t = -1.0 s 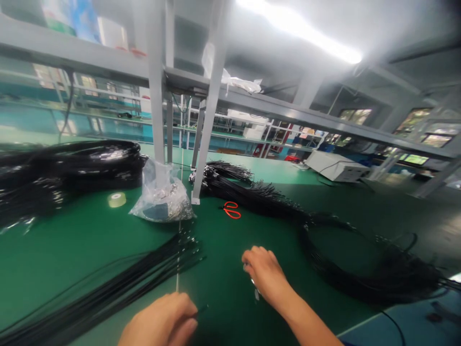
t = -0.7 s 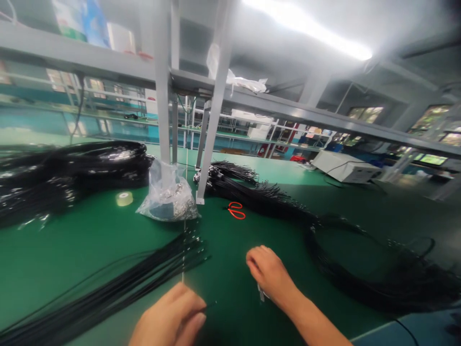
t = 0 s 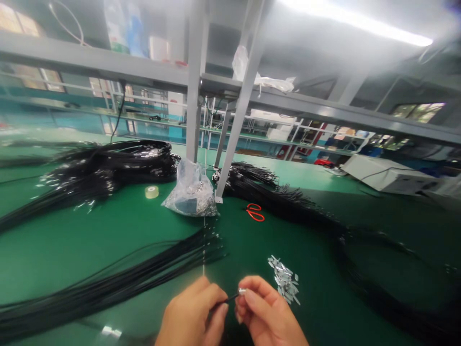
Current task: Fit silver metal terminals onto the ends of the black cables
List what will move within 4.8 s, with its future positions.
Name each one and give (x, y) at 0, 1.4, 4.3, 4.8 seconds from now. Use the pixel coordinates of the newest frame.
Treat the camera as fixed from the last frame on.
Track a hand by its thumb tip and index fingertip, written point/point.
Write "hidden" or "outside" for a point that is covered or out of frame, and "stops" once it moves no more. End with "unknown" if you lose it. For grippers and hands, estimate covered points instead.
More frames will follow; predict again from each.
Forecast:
small bunch of black cables: (226, 301) (218, 305) (204, 260) (239, 295)
silver metal terminal: (242, 291) (228, 299) hidden hidden
left hand: (218, 303)/(228, 309) (205, 307)/(214, 312) (194, 264)/(201, 258) unknown
right hand: (246, 291)/(243, 286) (222, 304)/(226, 296) (264, 274)/(261, 278) (261, 291)/(256, 289)

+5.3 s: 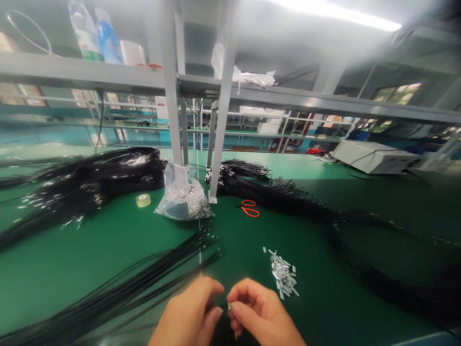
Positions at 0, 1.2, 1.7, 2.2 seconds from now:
small bunch of black cables: (220, 310) hidden (230, 298) (232, 306)
silver metal terminal: hidden hidden (248, 284) (240, 303)
right hand: (228, 303)/(228, 304) (262, 244)/(266, 248) (248, 285)/(249, 278) (237, 302)/(241, 299)

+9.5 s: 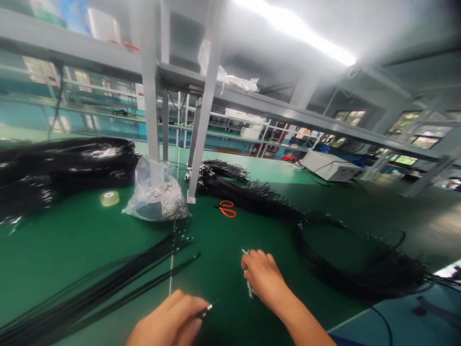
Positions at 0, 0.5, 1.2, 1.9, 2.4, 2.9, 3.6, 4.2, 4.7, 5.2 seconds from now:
small bunch of black cables: hidden hidden (194, 312) (199, 319) (200, 308) (201, 297) (194, 315) (192, 318) (195, 305) (144, 338)
silver metal terminal: hidden (226, 280) (208, 304) hidden hidden hidden hidden hidden hidden hidden
silver metal terminal: hidden hidden hidden hidden hidden (219, 277) (204, 302) (199, 309) hidden hidden
right hand: (252, 273)/(244, 272) (228, 276)/(228, 275) (205, 306)/(208, 303) (206, 301)/(203, 300) (238, 238)/(239, 243) (221, 270)/(219, 270) (203, 301)/(205, 295) (197, 308)/(202, 307) (207, 286)/(208, 304) unknown

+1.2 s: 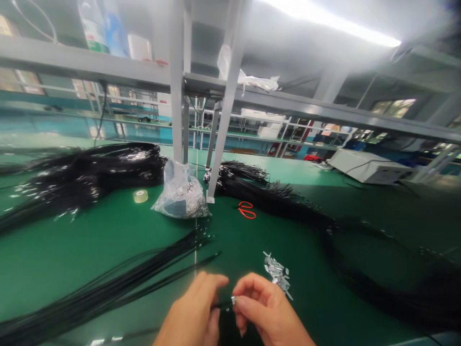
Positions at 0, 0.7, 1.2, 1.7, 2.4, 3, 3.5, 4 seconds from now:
small bunch of black cables: (220, 306) (225, 313) (226, 302) (226, 292) (221, 308) (219, 310) (221, 299) (174, 323)
silver metal terminal: hidden hidden hidden (244, 275) (231, 297) (226, 303) hidden hidden
right hand: (231, 301)/(233, 300) (232, 297)/(228, 296) (260, 241)/(260, 245) (246, 269)/(243, 269) (230, 295)/(231, 291) (224, 301)/(228, 302) (232, 282)/(234, 300) unknown

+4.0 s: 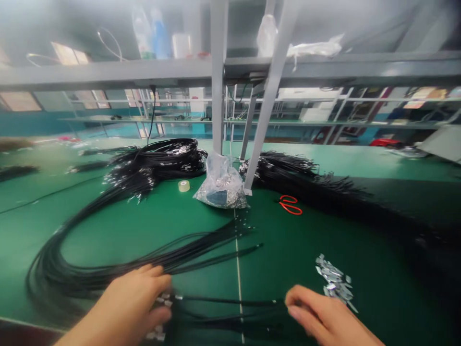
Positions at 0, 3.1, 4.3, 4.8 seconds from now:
small bunch of black cables: (223, 302) (278, 310) hidden (285, 296)
silver metal terminal: hidden hidden (309, 270) (300, 287)

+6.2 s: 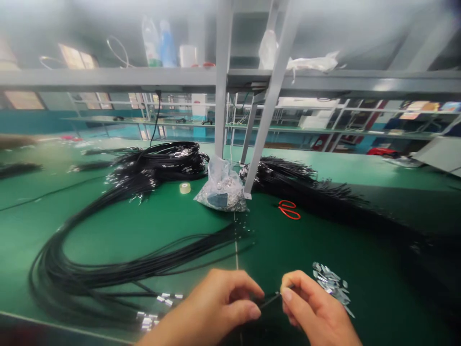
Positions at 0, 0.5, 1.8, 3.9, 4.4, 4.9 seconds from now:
small bunch of black cables: (267, 302) (236, 298) (265, 290) hidden hidden (270, 283)
left hand: (254, 314)/(261, 309) (180, 303)/(189, 311) (252, 269)/(258, 273) unknown
right hand: (279, 285)/(282, 301) (289, 278)/(289, 293) (315, 258)/(316, 264) (306, 254)/(307, 256) (316, 257)/(312, 259) (299, 258)/(292, 257)

